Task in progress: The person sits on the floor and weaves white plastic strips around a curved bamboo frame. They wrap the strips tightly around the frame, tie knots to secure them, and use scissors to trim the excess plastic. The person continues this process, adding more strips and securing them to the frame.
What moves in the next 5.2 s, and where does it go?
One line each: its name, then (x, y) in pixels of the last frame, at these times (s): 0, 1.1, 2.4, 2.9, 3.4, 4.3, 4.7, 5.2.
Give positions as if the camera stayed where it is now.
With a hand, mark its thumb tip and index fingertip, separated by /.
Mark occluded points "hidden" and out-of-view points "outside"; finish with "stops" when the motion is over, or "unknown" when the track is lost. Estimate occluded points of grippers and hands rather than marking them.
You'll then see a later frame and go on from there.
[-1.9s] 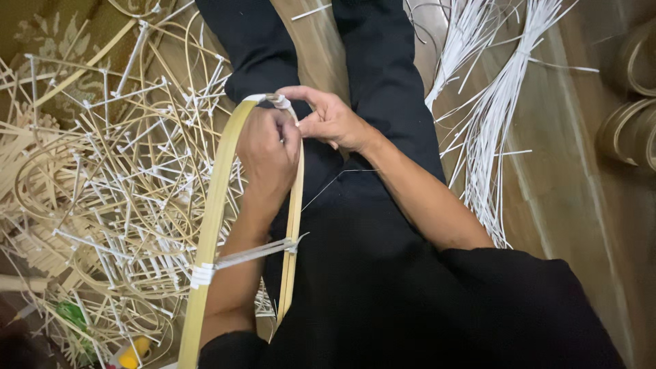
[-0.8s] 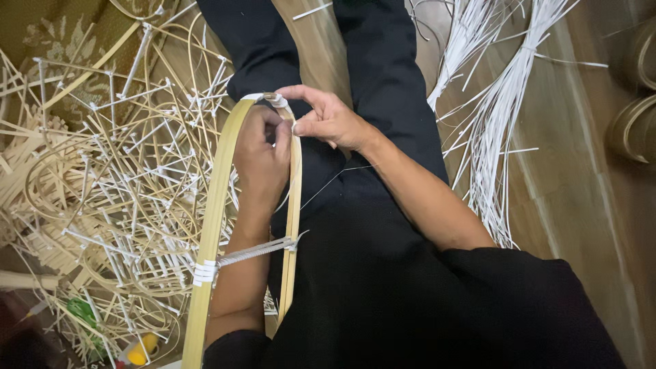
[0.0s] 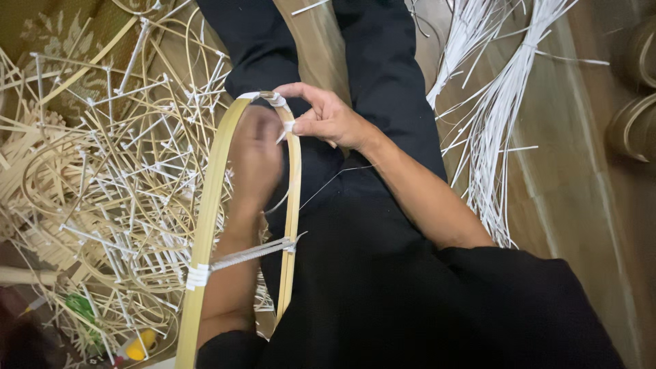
curved bamboo frame with white wrappings: (242, 220) (240, 217) (214, 201) (170, 174) (136, 152) (157, 135) (161, 141) (139, 133)
black scissors: hidden hidden hidden hidden hidden hidden (479, 198) (373, 205)
white plastic binding strip: (282, 197) (97, 153) (320, 177) (295, 158) (277, 144) (237, 114) (246, 126) (254, 121)
left hand: (200, 110)/(196, 105) (142, 93)/(140, 95) (255, 128)/(275, 124) unknown
right hand: (294, 128)/(277, 92) (290, 131)/(277, 98) (314, 111)/(305, 64) (443, 174)/(449, 178) (475, 154)/(486, 152) (417, 159)/(423, 160) (485, 213)/(493, 207) (377, 206)/(381, 192)

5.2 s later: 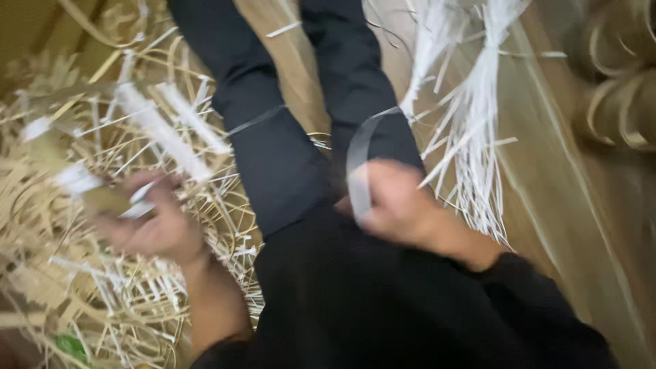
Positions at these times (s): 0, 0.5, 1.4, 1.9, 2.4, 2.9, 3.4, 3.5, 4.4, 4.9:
curved bamboo frame with white wrappings: (118, 154) (120, 159) (129, 158) (149, 156) (138, 131) hidden hidden hidden hidden hidden
black scissors: (354, 203) (241, 248) (250, 226) (257, 156) (277, 142) (356, 77) (493, 39) (538, 49) (468, 152) (476, 147)
white plastic binding strip: (231, 133) (203, 140) (212, 140) (217, 199) (237, 153) (320, 79) hidden hidden hidden hidden
long white plastic strip: (361, 138) (273, 151) (278, 148) (282, 93) (284, 54) (361, 35) (395, 99) (407, 108) hidden hidden
left hand: (151, 177)/(99, 178) (177, 179)/(128, 183) (198, 183)/(145, 189) (220, 196)/(172, 194) (166, 159)/(134, 151) unknown
right hand: (358, 204)/(359, 190) (234, 285)/(238, 273) (232, 239)/(258, 258) (234, 194)/(233, 165) (252, 173)/(255, 149) (324, 106)/(332, 85) (455, 38)/(478, 23) (504, 40)/(525, 32) (455, 152)/(461, 160) (440, 106)/(447, 101)

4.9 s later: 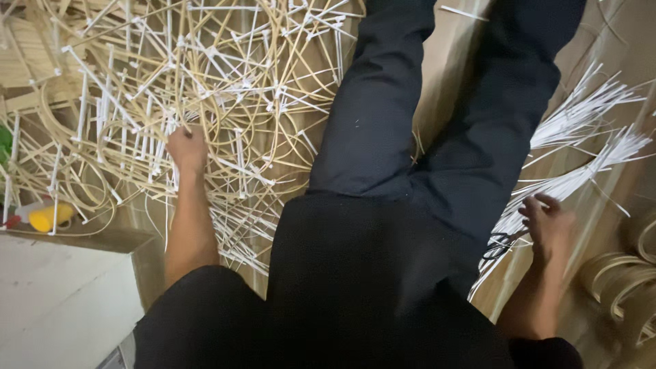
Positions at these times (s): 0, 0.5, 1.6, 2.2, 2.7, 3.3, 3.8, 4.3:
pair of U-shaped bamboo frames with white crossbars: (210, 103) (217, 104) (231, 84) outside outside outside (592, 103) (546, 97)
left hand: (200, 125)/(195, 130) (213, 127)/(215, 125) (186, 143)/(155, 67) unknown
right hand: (529, 198)/(534, 196) (532, 190)/(543, 182) (413, 140)/(420, 102) unknown

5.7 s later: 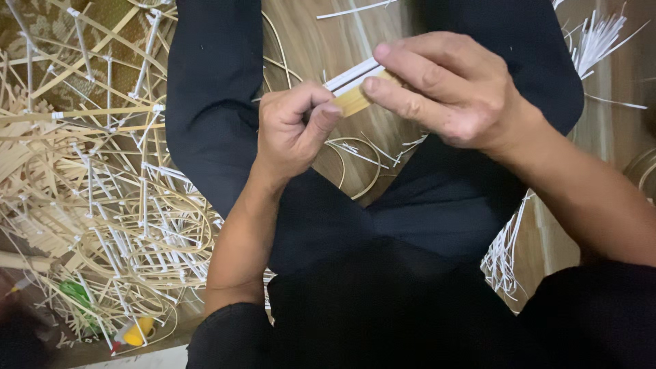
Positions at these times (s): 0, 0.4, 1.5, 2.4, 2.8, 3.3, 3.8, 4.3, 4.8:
pair of U-shaped bamboo frames with white crossbars: (354, 90) (360, 75) (333, 65) (346, 53) (351, 57) (354, 68) (369, 58) (368, 62) (360, 67)
left hand: (342, 103)/(332, 111) (349, 90)/(339, 100) (272, 0)/outside (324, 77)/(319, 67) (318, 69)/(320, 90) (323, 80)/(318, 94) (345, 62)/(338, 78) (340, 66)/(336, 84) (335, 66)/(330, 93)
right hand: (380, 80)/(364, 74) (388, 63)/(374, 59) (398, 65)/(372, 65) (398, 52)/(362, 49) (396, 51)/(372, 50) (408, 78)/(377, 46) (406, 67)/(377, 38) (399, 63)/(372, 31) (397, 58)/(377, 26)

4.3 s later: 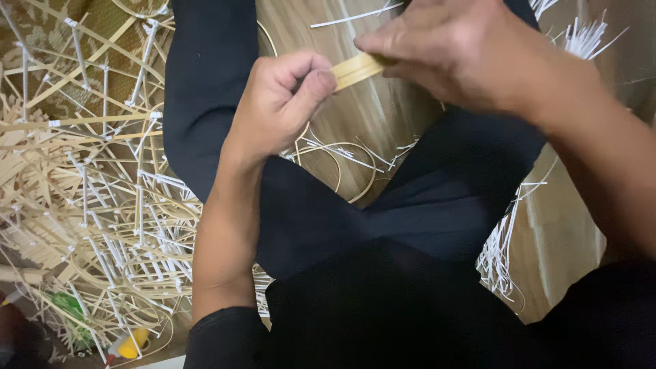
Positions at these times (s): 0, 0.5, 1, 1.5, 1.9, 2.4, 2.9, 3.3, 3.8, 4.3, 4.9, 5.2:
pair of U-shaped bamboo frames with white crossbars: (359, 70) (351, 75) (352, 82) (362, 90) (364, 82) (356, 71) (195, 6) (185, 11) (213, 20) outside outside (253, 32)
left hand: (333, 74)/(329, 91) (327, 74)/(324, 100) (331, 87)/(329, 111) (353, 110)/(349, 118) (354, 92)/(347, 103) (326, 68)/(325, 83) (33, 137)/(59, 161) (73, 128)/(90, 147) (83, 128)/(99, 147) (79, 130)/(102, 146) (62, 118)/(93, 136) (77, 153)/(111, 172)
right hand: (388, 70)/(362, 41) (386, 65)/(366, 36) (394, 71)/(369, 49) (407, 94)/(382, 76) (401, 79)/(378, 60) (389, 68)/(368, 32) outside outside (467, 63)/(469, 40) (463, 23)/outside outside outside

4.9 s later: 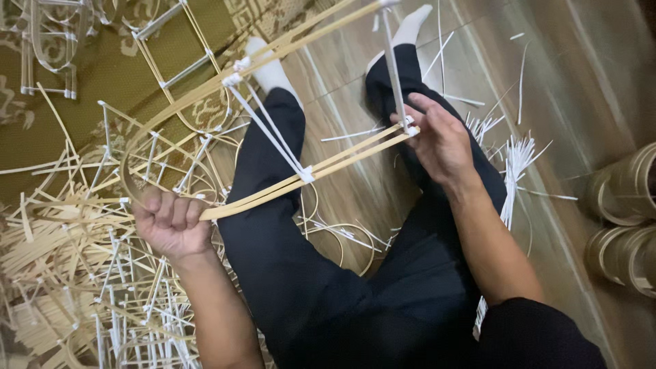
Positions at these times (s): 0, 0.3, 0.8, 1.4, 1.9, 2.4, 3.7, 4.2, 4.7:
pair of U-shaped bamboo frames with white crossbars: (269, 123) (286, 145) (288, 174) (271, 187) (289, 199) (281, 223) (257, 249) (249, 259) (252, 253)
left hand: (135, 198)/(154, 212) (141, 224)/(163, 241) (164, 255)/(179, 269) (318, 322)/(300, 317) (328, 331)/(313, 320) (339, 329)/(327, 326) (287, 227)/(287, 243) (290, 231)/(291, 247) (290, 242)/(289, 231)
right hand: (432, 109)/(412, 98) (427, 117)/(420, 104) (382, 166)/(374, 154) (354, 199)/(334, 164) (365, 220)/(347, 198) (342, 231)/(339, 202) (304, 256)/(297, 261) (307, 258)/(301, 257) (309, 254)/(302, 261)

